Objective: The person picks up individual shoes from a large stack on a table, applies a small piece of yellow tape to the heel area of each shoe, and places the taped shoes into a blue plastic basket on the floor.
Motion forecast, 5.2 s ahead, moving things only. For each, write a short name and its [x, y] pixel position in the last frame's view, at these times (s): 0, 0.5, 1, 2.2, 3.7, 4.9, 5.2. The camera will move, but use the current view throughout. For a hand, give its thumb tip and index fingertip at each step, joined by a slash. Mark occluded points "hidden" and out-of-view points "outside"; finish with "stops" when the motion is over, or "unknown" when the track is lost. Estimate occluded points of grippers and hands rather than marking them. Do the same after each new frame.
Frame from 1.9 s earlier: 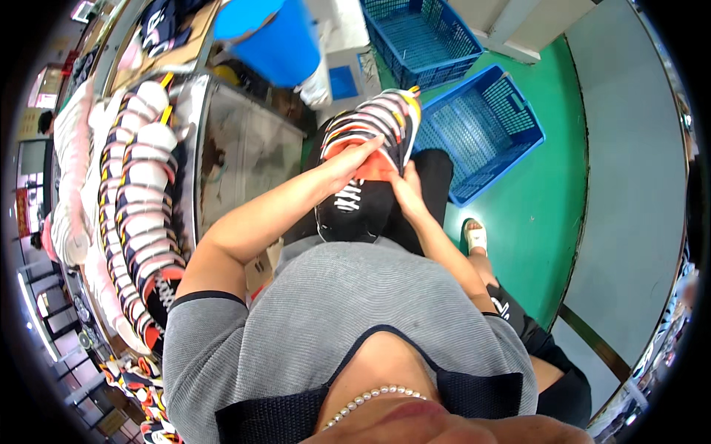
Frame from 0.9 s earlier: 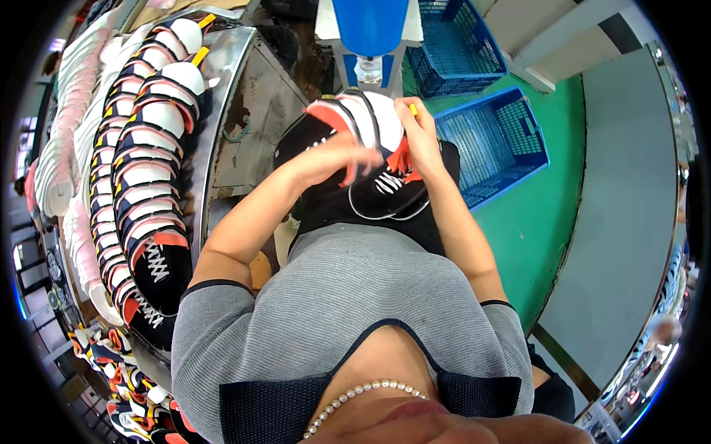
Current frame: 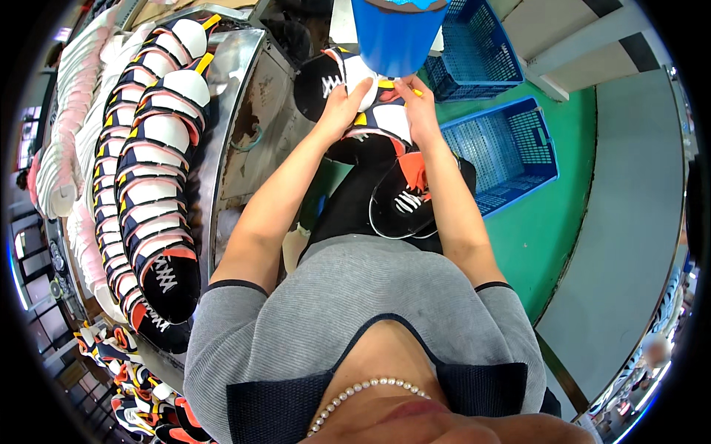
long nested stack of shoe uppers: [158, 183] [158, 183] [158, 183] [158, 183] [146, 221] [151, 204] [151, 204]
small stack of shoe uppers: [350, 94] [291, 146] [321, 99] [345, 107] hidden hidden hidden
left hand: [368, 84]/[373, 87] [331, 125]/[339, 115] [366, 95]/[362, 89] [365, 87]/[362, 81] [192, 299]/[168, 303] [264, 427]/[193, 435] [382, 240]/[392, 193]
right hand: [395, 82]/[393, 88] [432, 98]/[429, 100] [397, 83]/[396, 84] [392, 65]/[392, 69] [301, 343]/[252, 299] outside [626, 248]/[630, 202]

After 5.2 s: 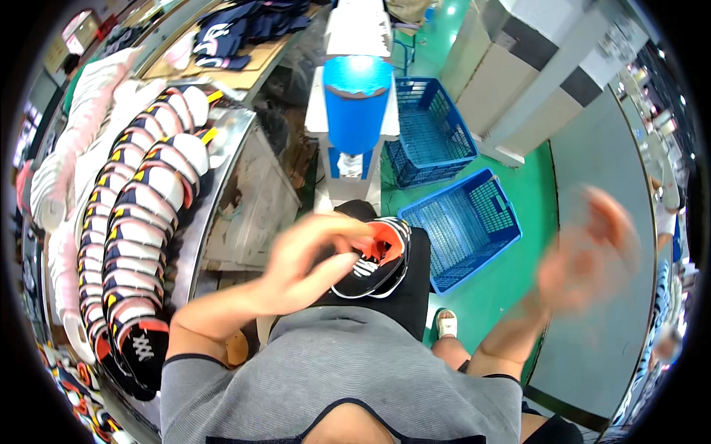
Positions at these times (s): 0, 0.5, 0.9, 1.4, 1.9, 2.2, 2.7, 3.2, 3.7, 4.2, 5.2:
small stack of shoe uppers: [374, 258] [376, 263] [399, 219] [369, 234] [364, 220] [339, 208] [360, 203] [370, 218] [310, 194] [323, 187] [306, 209]
left hand: [348, 261]/[356, 230] [394, 219]/[397, 236] [416, 229]/[421, 227] [402, 246]/[410, 231] [343, 204]/[351, 204] [346, 180]/[350, 179] [339, 160]/[345, 160] [383, 216]/[383, 210] [345, 191]/[339, 183] [337, 167]/[340, 163] [339, 202]/[334, 188]
right hand: [559, 230]/[553, 197] [389, 216]/[395, 227] [463, 200]/[463, 199] [450, 206]/[441, 207] [441, 197]/[444, 196] [358, 186]/[369, 178] [374, 165]/[373, 167] [439, 181]/[434, 185] [362, 194]/[378, 179] [371, 166]/[366, 168] [415, 174]/[413, 174]

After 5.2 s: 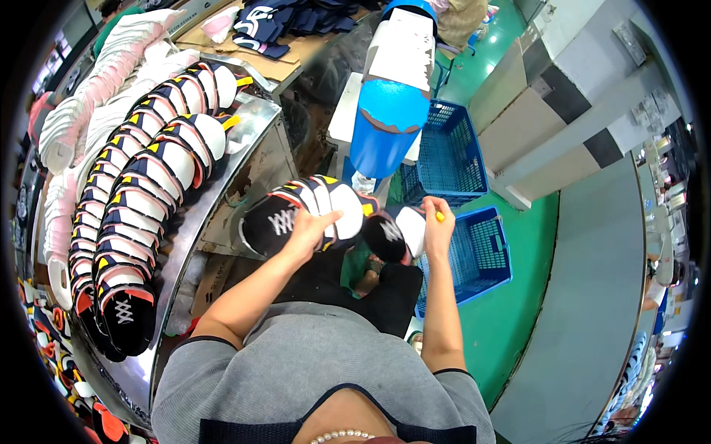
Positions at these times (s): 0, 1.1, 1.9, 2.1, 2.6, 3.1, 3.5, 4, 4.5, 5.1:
long nested stack of shoe uppers: [139, 216] [139, 216] [139, 216] [139, 216] [139, 216] [139, 216] [139, 216] [139, 216] [139, 216] [132, 231]
small stack of shoe uppers: [308, 215] [295, 203] [111, 314] [113, 329] hidden hidden hidden hidden hidden hidden
single shoe upper with yellow heel tab: [398, 234] [374, 234] [374, 216] [357, 230] [315, 225] [328, 179] [286, 198] [251, 257] [219, 278] [129, 367]
left hand: [341, 215]/[338, 200] [331, 178]/[331, 174] [115, 273]/[107, 273] [124, 289]/[104, 293] [310, 246]/[313, 234] [353, 171]/[359, 172] [292, 182]/[299, 177] [260, 250]/[263, 245] [239, 281]/[235, 265] [114, 317]/[109, 316]
right hand: [419, 201]/[418, 200] [404, 178]/[397, 187] [414, 200]/[410, 198] [398, 212]/[395, 209] [366, 207]/[364, 208] [376, 182]/[377, 184] [356, 212]/[358, 208] [337, 160]/[339, 150] [312, 173]/[314, 163] [209, 154]/[226, 105]

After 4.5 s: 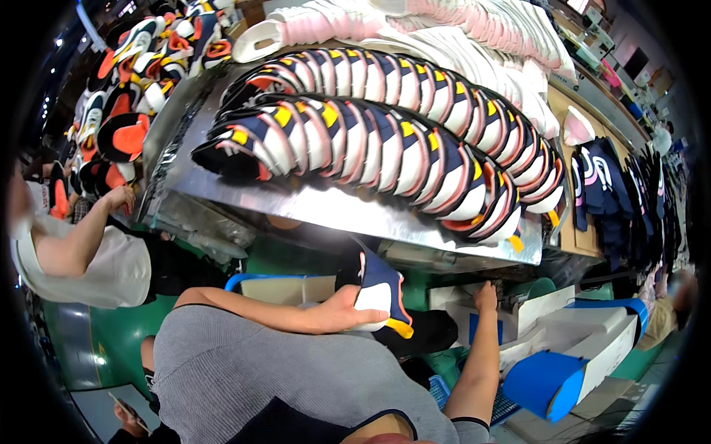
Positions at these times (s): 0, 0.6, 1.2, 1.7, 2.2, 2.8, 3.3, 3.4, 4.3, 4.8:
long nested stack of shoe uppers: [361, 147] [372, 152] [399, 175] [614, 423] outside outside [426, 422] [425, 424] [416, 420] [410, 418]
long nested stack of shoe uppers: [400, 83] [400, 83] [400, 83] [400, 83] [400, 83] [400, 83] [400, 83] [400, 83] [400, 83] [420, 105]
single shoe upper with yellow heel tab: [375, 289] [212, 176] hidden hidden hidden hidden hidden hidden hidden hidden
left hand: [384, 318]/[393, 299] [263, 148]/[260, 134] [280, 154]/[273, 140] [340, 190]/[333, 146] outside outside [446, 416]/[454, 415] [440, 402]/[446, 401] [271, 104]/[262, 104] [314, 90]/[306, 82]
right hand: [475, 289]/[483, 285] [493, 232]/[537, 223] [475, 228]/[508, 214] outside [411, 443]/outside [392, 401]/[385, 401] [412, 385]/[404, 387] [406, 385]/[404, 389] [524, 236]/[555, 226] [520, 160]/[557, 165]

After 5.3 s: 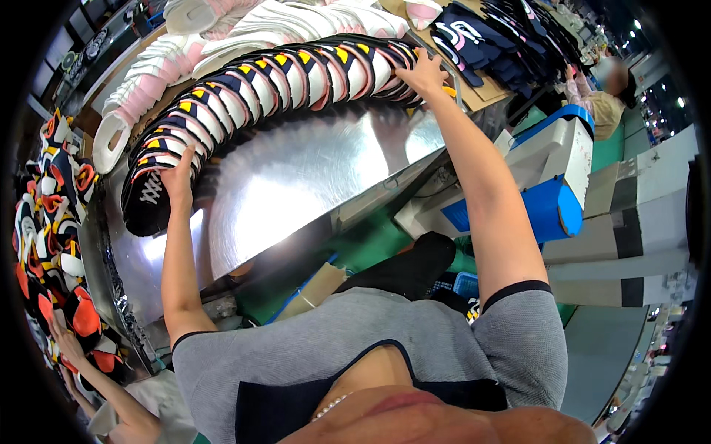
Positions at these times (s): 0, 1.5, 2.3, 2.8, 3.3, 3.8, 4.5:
long nested stack of shoe uppers: [472, 311] [472, 311] [472, 311] [472, 311] [472, 311] [472, 311] [494, 308]
long nested stack of shoe uppers: [278, 82] [612, 307] [607, 356] [610, 340] [558, 330] [510, 327] [489, 329]
left hand: [191, 147]/[180, 139] [660, 271]/[677, 230] [643, 219]/[653, 208] [640, 266]/[645, 265] [574, 329]/[582, 327] [523, 317]/[526, 312] [474, 296]/[478, 296]
right hand: [397, 72]/[420, 50] [569, 355]/[575, 354] [504, 395]/[500, 410] [499, 373]/[496, 383] [458, 330]/[453, 337] [450, 328]/[432, 338] [442, 328]/[436, 339]

